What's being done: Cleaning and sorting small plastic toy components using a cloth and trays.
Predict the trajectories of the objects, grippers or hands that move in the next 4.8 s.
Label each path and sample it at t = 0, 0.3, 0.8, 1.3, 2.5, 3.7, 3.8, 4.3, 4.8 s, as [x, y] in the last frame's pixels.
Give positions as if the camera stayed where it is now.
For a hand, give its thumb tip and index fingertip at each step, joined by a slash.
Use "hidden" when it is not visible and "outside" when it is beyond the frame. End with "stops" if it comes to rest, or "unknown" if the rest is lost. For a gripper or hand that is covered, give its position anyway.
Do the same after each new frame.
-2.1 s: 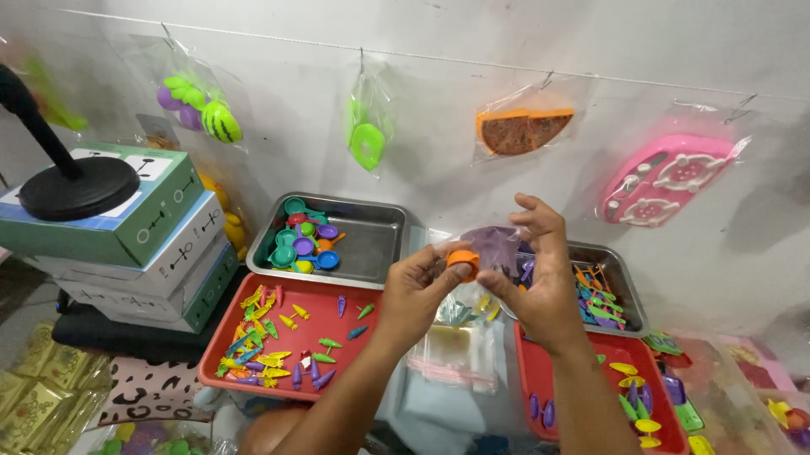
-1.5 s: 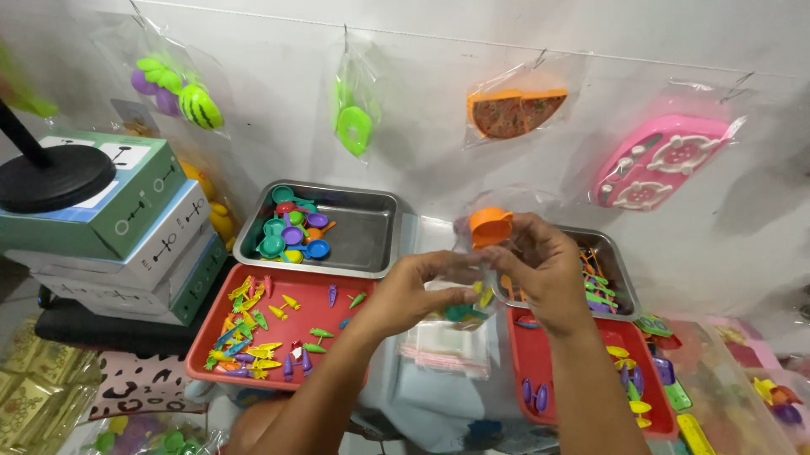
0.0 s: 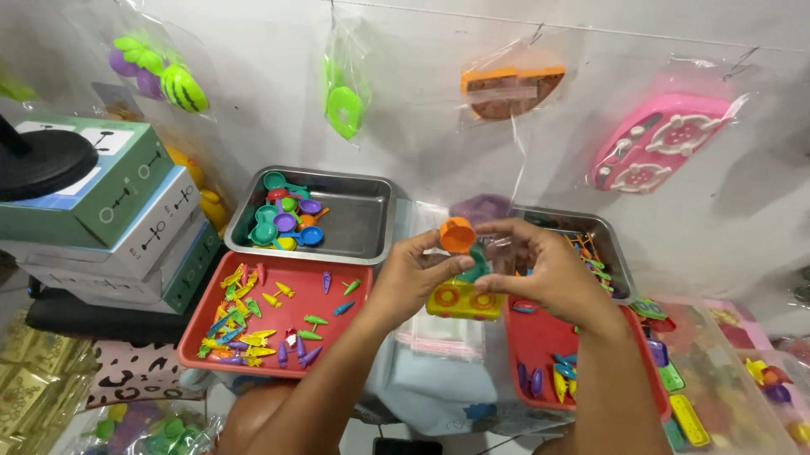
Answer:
clear plastic bag: [478, 215] [481, 206] [468, 201] [446, 211] [495, 189] [489, 199] [489, 200] [483, 196] [474, 220]
orange toy pot: [457, 235] [459, 225] [448, 232] [434, 244] [452, 224] [463, 232] [461, 233] [459, 231] [436, 236]
teal toy pan: [472, 265] [472, 254] [480, 248] [469, 257] [469, 253] [490, 257] [488, 255] [494, 250] [470, 253]
yellow toy stove: [464, 301] [466, 289] [466, 286] [460, 298] [454, 282] [459, 292] [458, 292] [464, 287] [449, 288]
left hand: [470, 268]/[466, 242] [463, 274]/[460, 226] [459, 263]/[455, 239] [427, 227]/[430, 222] [448, 259]/[443, 213] [447, 256]/[450, 226] [445, 256]/[449, 226] [466, 258]/[446, 206] [450, 259]/[435, 208]
right hand: [482, 292]/[479, 232] [483, 268]/[483, 232] [476, 266]/[476, 238] [465, 274]/[460, 251] [457, 275]/[458, 243] [457, 271]/[457, 250] [458, 269]/[459, 251] [464, 269]/[468, 253] [458, 277]/[460, 253]

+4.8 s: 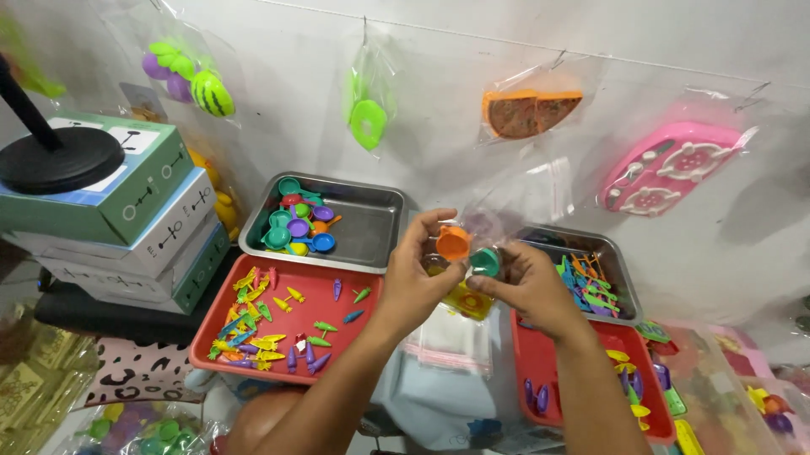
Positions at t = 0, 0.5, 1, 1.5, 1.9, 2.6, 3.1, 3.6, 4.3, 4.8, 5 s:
clear plastic bag: [491, 230] [480, 230] [485, 229] [493, 231] [486, 232] [479, 253] [481, 246] [486, 243] [476, 246] [450, 230] [433, 205]
orange toy pot: [453, 243] [459, 263] [457, 267] [464, 254] [463, 250] [454, 257] [452, 276] [464, 266] [447, 270] [430, 270] [416, 255]
teal toy pan: [485, 262] [487, 264] [482, 275] [493, 273] [492, 266] [481, 288] [477, 282] [494, 278] [472, 275] [457, 266] [434, 243]
yellow toy stove: [463, 294] [465, 293] [466, 290] [477, 301] [470, 301] [458, 303] [463, 300] [468, 306] [448, 294] [443, 290] [441, 286]
left hand: [466, 266]/[454, 215] [467, 253]/[464, 240] [474, 259]/[467, 248] [477, 273]/[470, 235] [474, 268]/[466, 231] [467, 269]/[468, 257] [471, 258]/[459, 254] [474, 283]/[480, 250] [465, 242]/[477, 240] [435, 218]/[448, 215] [423, 212]/[435, 211]
right hand: [471, 285]/[474, 261] [477, 279]/[477, 255] [478, 268]/[476, 245] [492, 253]/[493, 245] [479, 284]/[477, 259] [476, 270]/[481, 269] [481, 253]/[477, 250] [511, 240]/[507, 231] [521, 229]/[504, 220] [501, 238]/[480, 234] [465, 293]/[468, 285]

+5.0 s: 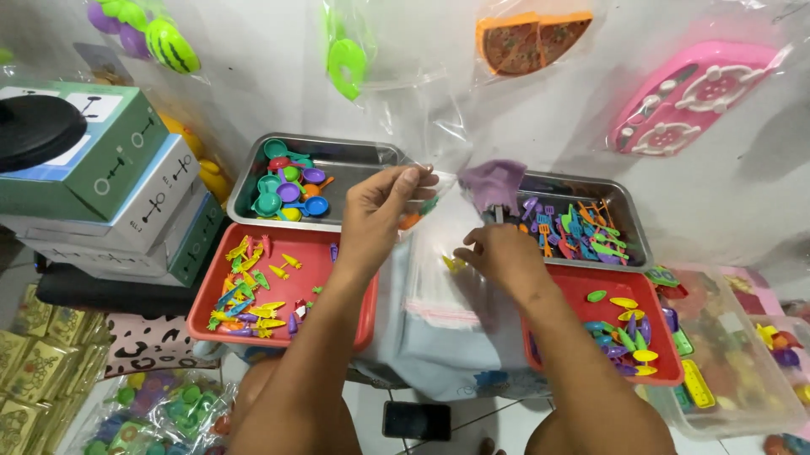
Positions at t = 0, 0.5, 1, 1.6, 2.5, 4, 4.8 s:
clear plastic bag: [424, 164] [429, 198] [444, 201] [483, 221] [494, 237] [487, 220] [493, 218]
orange toy pot: [409, 220] [415, 229] [431, 239] [453, 265] [466, 267] [460, 262] [474, 242]
teal toy pan: [428, 206] [439, 222] [457, 237] [481, 261] [489, 262] [488, 261] [508, 247]
yellow toy stove: [438, 252] [433, 241] [442, 261] [454, 285] hidden [472, 280] [477, 274]
yellow toy vegetable pair: [452, 263] [454, 259] [535, 205] [522, 216] [532, 206] [494, 207] [487, 230]
left hand: [414, 172]/[427, 170] [424, 175]/[436, 167] [443, 196]/[456, 183] [474, 212]/[490, 199] [494, 238]/[503, 226] [488, 235]/[493, 225] [493, 262]/[494, 229]
right hand: [466, 256]/[469, 248] [461, 266]/[458, 255] [537, 205]/[532, 185] [524, 226]/[528, 211] [525, 219]/[526, 199] [513, 196]/[511, 176] [512, 196]/[516, 184]

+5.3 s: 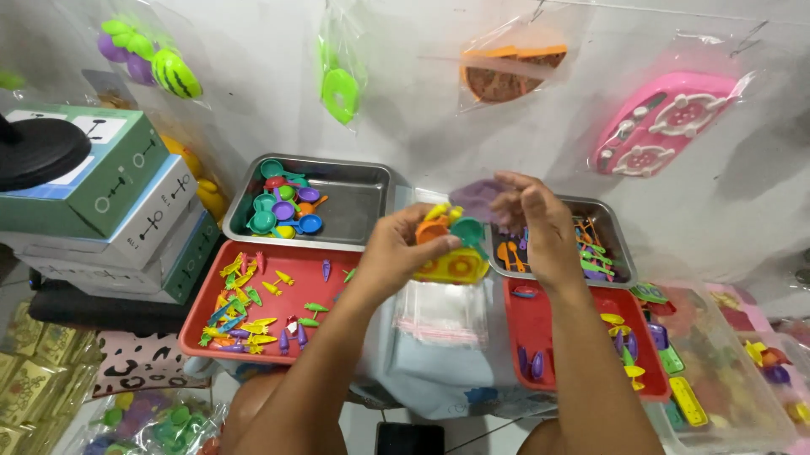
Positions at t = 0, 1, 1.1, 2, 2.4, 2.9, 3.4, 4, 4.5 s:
clear plastic bag: [462, 215] [420, 197] [424, 196] [445, 202] [451, 201] [475, 238] [467, 247] [475, 270] [485, 264]
orange toy pot: [432, 233] [404, 221] [411, 227] [422, 232] [425, 234] [445, 256] [442, 272] hidden hidden
teal toy pan: [467, 233] [438, 219] [442, 222] [456, 228] [462, 230] [481, 266] [466, 266] hidden hidden
yellow toy stove: [452, 265] [421, 258] [428, 265] [443, 265] [449, 260] [462, 284] hidden hidden hidden
yellow toy vegetable pair: [443, 212] [414, 204] [418, 208] [428, 213] [435, 217] [458, 253] hidden hidden hidden
yellow toy vegetable pair: hidden [491, 225] [506, 213] [459, 220] [479, 217] [520, 219] [519, 207] [505, 217] [515, 222]
left hand: [456, 250]/[453, 215] [430, 233]/[423, 207] [436, 232]/[428, 211] [450, 230]/[441, 211] [451, 237]/[446, 213] [468, 274]/[471, 252] [467, 247]/[471, 237] [490, 274]/[495, 263] [492, 281]/[491, 270]
right hand: [533, 185]/[498, 178] [490, 232]/[495, 221] [506, 224]/[515, 213] [470, 229]/[474, 204] [492, 227]/[494, 206] [535, 223]/[533, 211] [528, 211]/[531, 196] [513, 213]/[519, 204] [526, 216]/[531, 210]

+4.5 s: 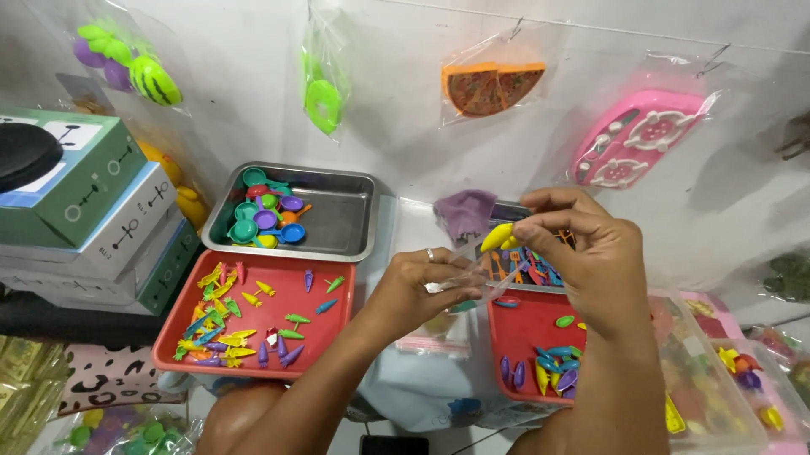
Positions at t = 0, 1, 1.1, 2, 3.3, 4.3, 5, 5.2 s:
clear plastic bag: [471, 278] [472, 272] [475, 267] [468, 248] [470, 238] [472, 205] [490, 217] [495, 223]
orange toy pot: hidden hidden hidden hidden [449, 255] [434, 241] [447, 248] [447, 248]
teal toy pan: hidden hidden hidden [460, 290] [480, 262] [465, 250] [475, 263] [477, 259]
yellow toy stove: hidden hidden hidden hidden [452, 294] [444, 280] [450, 288] [450, 287]
yellow toy vegetable pair: [500, 238] [493, 238] [489, 247] [490, 215] [469, 235] [466, 225] [471, 244] [479, 237]
left hand: [478, 295]/[477, 284] [478, 288]/[477, 276] [476, 286]/[478, 275] [464, 287]/[466, 268] [456, 275]/[454, 247] [449, 257]/[444, 223] [455, 270]/[452, 232] [456, 270]/[453, 232]
right hand: [511, 231]/[516, 225] [505, 231]/[510, 227] [501, 236]/[503, 233] [494, 232]/[494, 214] [476, 234]/[476, 225] [474, 256]/[478, 216] [480, 245]/[481, 234] [492, 232]/[494, 221]

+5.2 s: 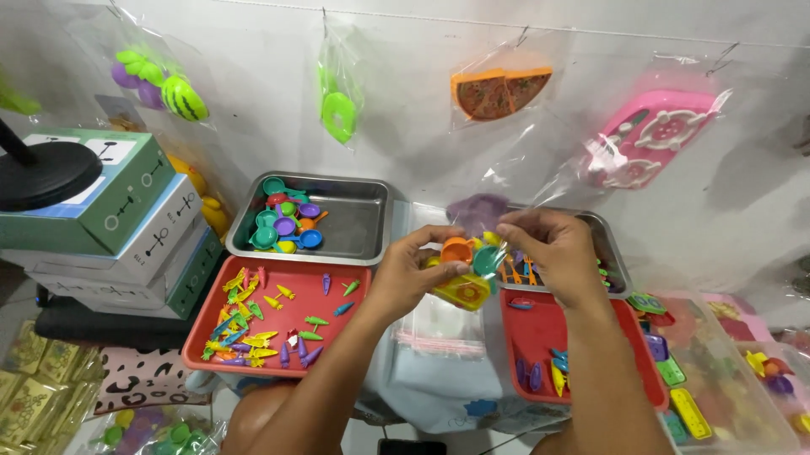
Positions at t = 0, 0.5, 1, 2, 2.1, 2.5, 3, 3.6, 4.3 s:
clear plastic bag: [504, 225] [495, 220] [467, 246] [458, 247] [458, 250] [453, 269] [477, 264] [462, 243] [446, 239]
orange toy pot: [457, 250] [456, 247] [444, 267] [440, 266] [439, 267] [439, 265] [458, 266] [440, 237] [424, 237]
teal toy pan: [487, 260] [487, 256] [474, 270] [468, 268] [466, 269] [464, 269] [491, 264] [467, 224] [455, 227]
yellow toy stove: [461, 288] [462, 283] [457, 286] [453, 283] [452, 286] [448, 285] [479, 297] [469, 271] [454, 274]
yellow toy vegetable pair: [489, 239] [489, 237] [476, 255] [468, 253] [467, 255] [462, 256] [483, 249] hidden hidden
left hand: [466, 272]/[463, 235] [466, 268]/[461, 230] [449, 242]/[458, 234] [433, 236]/[435, 227] [438, 246]/[436, 227] [429, 253]/[434, 244] [471, 300]/[469, 249] [465, 266]/[454, 246] [418, 235]/[457, 229]
right hand: [501, 234]/[503, 224] [505, 231]/[502, 232] [489, 246]/[486, 235] [492, 242]/[492, 223] [490, 250]/[490, 231] [488, 258]/[491, 244] [507, 230]/[506, 226] [475, 259]/[476, 234] [463, 262]/[463, 252]

